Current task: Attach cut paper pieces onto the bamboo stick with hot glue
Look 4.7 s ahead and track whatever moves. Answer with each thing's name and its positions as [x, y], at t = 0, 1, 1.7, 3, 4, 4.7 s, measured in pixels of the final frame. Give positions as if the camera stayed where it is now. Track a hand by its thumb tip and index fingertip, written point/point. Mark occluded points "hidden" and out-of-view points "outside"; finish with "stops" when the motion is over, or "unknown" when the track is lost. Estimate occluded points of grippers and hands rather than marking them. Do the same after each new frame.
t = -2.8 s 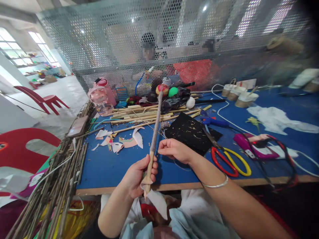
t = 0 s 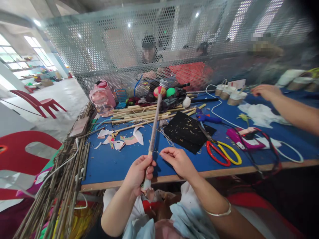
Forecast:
left hand: [153, 155]/[152, 160] [148, 158]/[154, 161] [153, 158]/[155, 160] [153, 158]/[153, 163] [153, 161]/[161, 165] [152, 151]/[152, 154]
right hand: [160, 153]/[159, 156] [158, 153]/[159, 157] [154, 144]/[156, 146] [158, 157]/[162, 161] [156, 154]/[155, 151] [153, 144]/[154, 145]

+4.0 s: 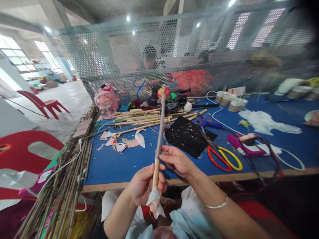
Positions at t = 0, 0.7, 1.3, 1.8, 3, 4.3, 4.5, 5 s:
bamboo stick wrapped in gray yarn with colorful ball tip: [159, 145] [155, 140] [153, 139] [154, 140] [154, 141] stops
left hand: [155, 164]/[163, 168] [154, 154]/[153, 157] [151, 155]/[155, 155] [151, 157]/[153, 154] [155, 160]/[155, 162] [153, 158]/[157, 159] [153, 158]/[150, 162] [150, 158]/[151, 161]
right hand: [158, 156]/[157, 154] [155, 147]/[156, 149] [161, 144]/[164, 153] [159, 145]/[158, 149] [156, 154]/[160, 155] [158, 155]/[159, 157] stops

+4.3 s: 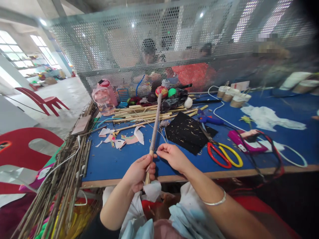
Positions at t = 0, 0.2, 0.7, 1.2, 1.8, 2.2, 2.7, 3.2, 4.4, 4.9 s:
bamboo stick wrapped in gray yarn with colorful ball tip: [154, 138] [152, 137] [151, 138] [151, 139] [150, 139] [147, 137] [147, 140] [148, 142] [143, 134] [136, 136]
small gray yarn ball: hidden hidden [162, 125] [162, 125] [162, 125] [162, 125] [162, 125] [162, 125] [162, 125] [191, 133]
left hand: [152, 155]/[155, 156] [151, 155]/[149, 159] [149, 155]/[150, 158] [149, 153]/[149, 158] [148, 154]/[147, 157] [144, 152]/[146, 156] [145, 153]/[149, 154] [145, 153]/[150, 155] [141, 148]/[142, 155] [129, 149]/[127, 145]
right hand: [157, 152]/[157, 154] [156, 153]/[157, 155] [155, 153]/[157, 156] [155, 153]/[157, 155] [155, 154]/[156, 156] [155, 154]/[157, 157] [154, 153]/[157, 156] [156, 154]/[157, 156] [177, 136]/[176, 134] [194, 132]/[188, 129]

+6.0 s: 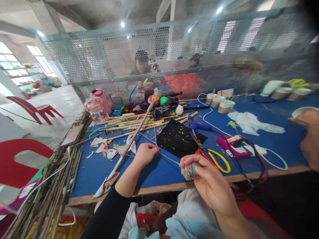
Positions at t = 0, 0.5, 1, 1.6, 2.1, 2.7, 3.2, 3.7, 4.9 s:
small gray yarn ball: [192, 171] [166, 150] [167, 152] [164, 146] [138, 139] [176, 154] stops
left hand: [160, 148]/[157, 154] [155, 143]/[155, 149] unknown
right hand: [193, 165]/[186, 164] [157, 142]/[158, 144] [160, 144]/[160, 146] [161, 141]/[162, 141] [172, 136]/[172, 136] [161, 115]/[161, 115] [148, 117]/[144, 115] [160, 117]/[157, 117] [165, 143]/[161, 145]

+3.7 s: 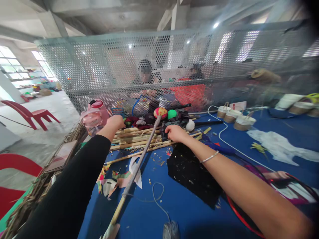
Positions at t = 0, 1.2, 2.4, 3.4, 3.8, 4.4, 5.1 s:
bamboo stick wrapped in gray yarn with colorful ball tip: [136, 169] [136, 169] [138, 163] [156, 189] [157, 185] [160, 191] [160, 197]
right hand: [169, 135]/[165, 134] [183, 181]/[176, 182] [127, 205]/[127, 194] [177, 238]/[174, 237] [177, 214]/[175, 211] [183, 233]/[181, 229] [172, 238]/[173, 235]

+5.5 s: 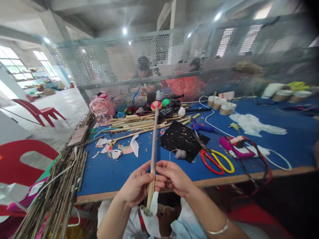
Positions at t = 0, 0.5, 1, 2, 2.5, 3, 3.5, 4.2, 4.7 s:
left hand: [155, 173]/[157, 163] [153, 176]/[144, 156] [152, 178]/[145, 158] [150, 177]/[140, 156] [148, 177]/[140, 157] [149, 176]/[142, 158] [145, 177]/[141, 158] [150, 179]/[141, 158] [147, 176]/[142, 159]
right hand: [155, 166]/[156, 169] [150, 165]/[151, 168] [148, 167]/[148, 171] [146, 168]/[146, 169] stops

